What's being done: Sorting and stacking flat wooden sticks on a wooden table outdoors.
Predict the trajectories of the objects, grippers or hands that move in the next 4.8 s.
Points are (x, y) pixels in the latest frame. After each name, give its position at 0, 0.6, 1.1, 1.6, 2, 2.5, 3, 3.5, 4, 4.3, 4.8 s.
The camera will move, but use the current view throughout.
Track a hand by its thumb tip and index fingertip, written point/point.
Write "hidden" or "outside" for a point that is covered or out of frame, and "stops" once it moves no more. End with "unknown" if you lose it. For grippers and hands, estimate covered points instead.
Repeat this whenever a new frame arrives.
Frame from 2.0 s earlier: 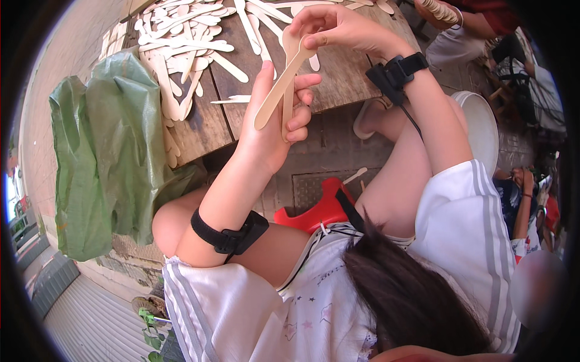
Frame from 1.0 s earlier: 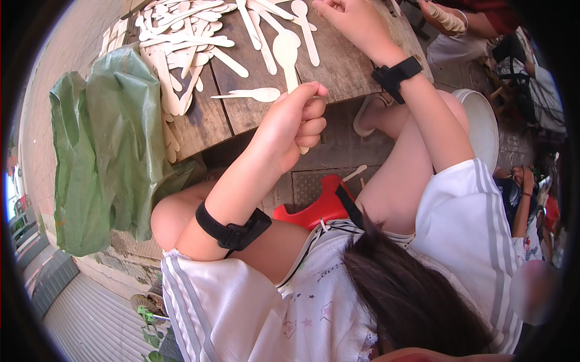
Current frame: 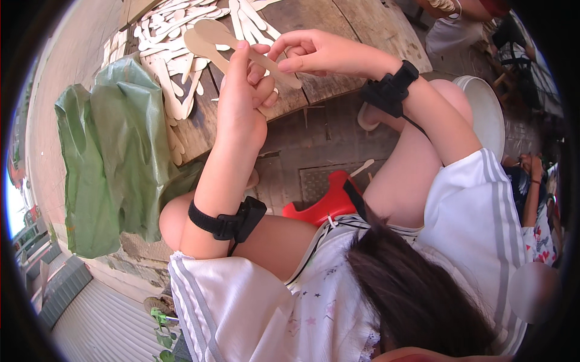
bunch of wooden spoons: (222, 65) (309, 84) (310, 79) (357, 49) (341, 39) (316, 42) (311, 47) (302, 38) (292, 22) (299, 48) hidden
flat wooden spoon: (249, 54) (297, 61) (302, 53) hidden hidden hidden hidden hidden hidden hidden hidden
flat wooden spoon: (257, 32) (257, 32) (257, 32) (257, 32) (257, 32) (242, 40) (273, 35) hidden hidden hidden hidden
flat wooden spoon: hidden hidden hidden (254, 27) (254, 27) (254, 27) (254, 27) (248, 33) (258, 45) (269, 63) hidden
left hand: (246, 44)/(264, 51) (317, 62)/(321, 99) (340, 128)/(340, 106) (265, 70)/(246, 61) (265, 72)/(241, 76) (240, 80)/(225, 84) (263, 64)/(253, 73) (260, 63)/(238, 62) (252, 69)/(237, 64) (261, 73)/(253, 70) (267, 52)/(245, 47)
right hand: (278, 67)/(272, 68) (277, 58)/(289, 91) (277, 35)/(319, 74) (329, 2)/(358, 32) (308, 3)/(341, 29) (283, 11)/(312, 28) (268, 24)/(288, 41) (279, 15)/(289, 39) (280, 9)/(285, 18) (289, 46)/(291, 38) (314, 2)/(316, 2)

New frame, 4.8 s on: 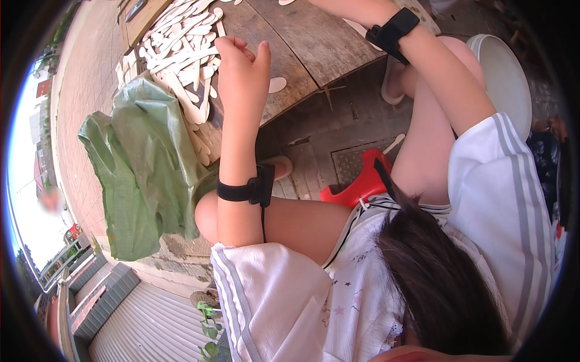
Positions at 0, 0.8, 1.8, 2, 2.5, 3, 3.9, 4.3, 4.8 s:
bunch of wooden spoons: hidden hidden hidden hidden (348, 10) (310, 17) (305, 22) (310, 19) (297, 18)
flat wooden spoon: (225, 67) (225, 67) (225, 67) (225, 67) (226, 68) (244, 36) hidden hidden hidden
flat wooden spoon: (220, 29) (220, 29) (220, 29) (220, 29) (220, 29) (220, 29) (222, 38) (238, 23) (263, 23)
left hand: (264, 48)/(241, 47) (256, 85)/(247, 73) (255, 81)/(246, 76) (216, 79)/(208, 79) (236, 70)/(222, 87) (241, 62)/(237, 66) (230, 57)/(215, 60) (224, 58)/(215, 62) (271, 49)/(273, 50)
right hand: outside outside outside (301, 4)/outside outside (273, 10)/(282, 16) (264, 15)/(281, 24) (267, 8)/(279, 19) (248, 20)/(254, 21)

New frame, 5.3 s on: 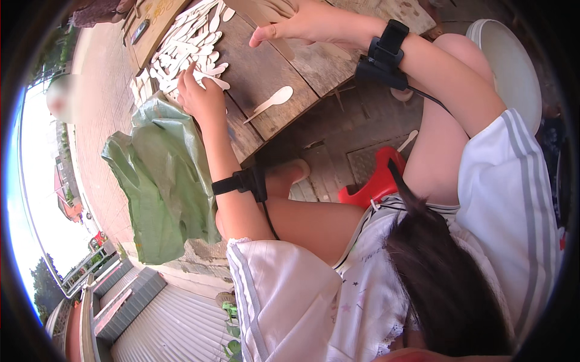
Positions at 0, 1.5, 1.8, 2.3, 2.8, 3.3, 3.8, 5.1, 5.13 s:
bunch of wooden spoons: (276, 14) outside (259, 22) (273, 28) (289, 36) (307, 46) (301, 28) (299, 52) (298, 53)
flat wooden spoon: hidden hidden (224, 53) (221, 87) (219, 80) (256, 50) (279, 35) hidden hidden
left hand: (203, 78)/(194, 63) (222, 46)/(225, 52) (240, 52)/(245, 58) (217, 111)/(214, 118) (247, 89)/(234, 97) (287, 95)/(292, 105) (239, 57)/(213, 60) (283, 100)/(280, 89) (278, 99)/(274, 90)
right hand: (254, 40)/(272, 27) (246, 9)/(256, 11) (277, 31)/(285, 22) unknown

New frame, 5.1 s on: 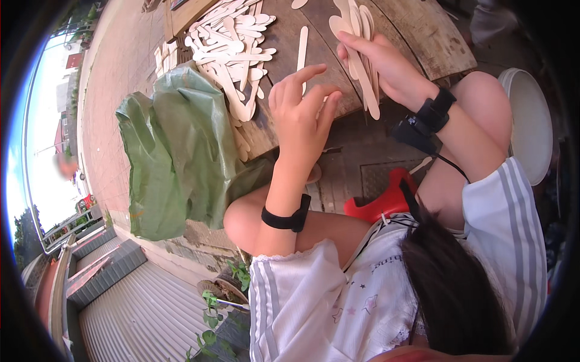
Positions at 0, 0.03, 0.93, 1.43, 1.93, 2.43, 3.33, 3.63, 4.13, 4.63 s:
bunch of wooden spoons: (361, 56) (361, 57) (394, 28) (365, 21) (329, 104) (336, 108) (352, 31) (349, 47) (350, 57) (358, 58)
flat wooden spoon: (302, 56) (302, 56) (300, 62) (298, 62) (295, 98) (324, 98) hidden hidden hidden hidden
flat wooden spoon: hidden hidden hidden hidden hidden hidden (310, 50) (319, 63) (327, 68) (296, 53)
left hand: (334, 96)/(334, 85) (329, 94)/(328, 85) (302, 89)/(284, 85) (292, 89)/(282, 92) (298, 99)/(291, 91) (263, 84)/(246, 75) (302, 80)/(310, 80) (339, 107)/(342, 103) (346, 112)/(326, 113) (328, 89)/(318, 89)
right hand: (340, 37)/(341, 50) (342, 34)/(343, 48) (359, 19)/(372, 35) (342, 37)/(348, 43) (331, 106)/(336, 87) (352, 109)/(355, 101) (321, 45)/(322, 35) (317, 58)/(313, 59) (323, 61)/(310, 75) (333, 37)/(309, 49)

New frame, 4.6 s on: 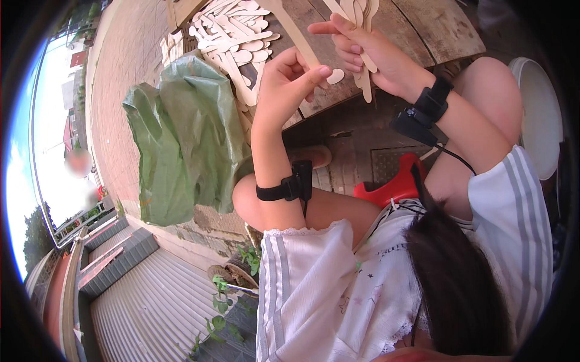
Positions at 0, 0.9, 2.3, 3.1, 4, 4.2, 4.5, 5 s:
bunch of wooden spoons: (361, 41) (371, 25) (357, 29) (365, 27) (366, 16) (364, 17) (364, 13) (338, 22)
flat wooden spoon: hidden hidden hidden hidden hidden hidden (220, 45) outside
left hand: (331, 72)/(322, 72) (247, 49)/(244, 31) (322, 79)/(328, 82) (264, 54)/(253, 47) (268, 44)/(262, 43) (247, 45)/(246, 39) (195, 58)/(187, 61) (270, 30)/(258, 41)
right hand: (333, 20)/(311, 34) (347, 5)/(331, 19) (333, 21)/(329, 44) (342, 8)/(354, 27) outside/(367, 16) (345, 2)/(362, 19) outside/(358, 16) (316, 28)/(310, 29)

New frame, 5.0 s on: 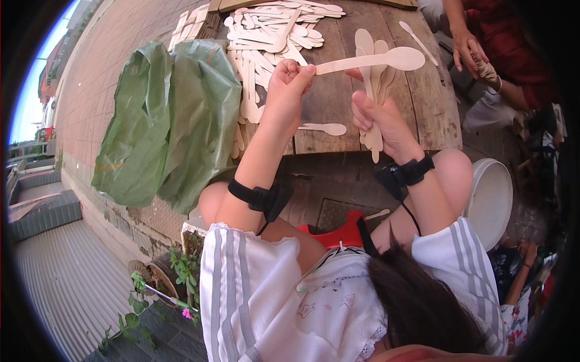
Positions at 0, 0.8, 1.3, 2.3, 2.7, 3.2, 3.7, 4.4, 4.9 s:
bunch of wooden spoons: (373, 92) (382, 93) (389, 93) (362, 109) (375, 105) (399, 91) (365, 109) (370, 109) (386, 103)
flat wooden spoon: (367, 62) (390, 89) (393, 89) hidden hidden hidden hidden hidden hidden
flat wooden spoon: hidden hidden (267, 61) (361, 120) hidden hidden hidden hidden hidden
flat wooden spoon: hidden hidden hidden hidden (306, 62) (322, 72) (333, 101) hidden hidden
left hand: (316, 67)/(299, 69) (283, 93)/(285, 83) (267, 77)/(263, 78) (315, 69)/(318, 62) (306, 68)/(313, 59) (331, 86)/(334, 85) (361, 146)/(363, 145) (262, 79)/(250, 74) (249, 90)/(243, 84)
right hand: (358, 90)/(347, 84) (372, 80)/(374, 105) (375, 77)/(378, 100) (347, 102)/(351, 113) (363, 94)/(365, 105) (391, 78)/(391, 91) (353, 93)/(340, 107) (358, 101)/(355, 111) (371, 93)/(378, 109)

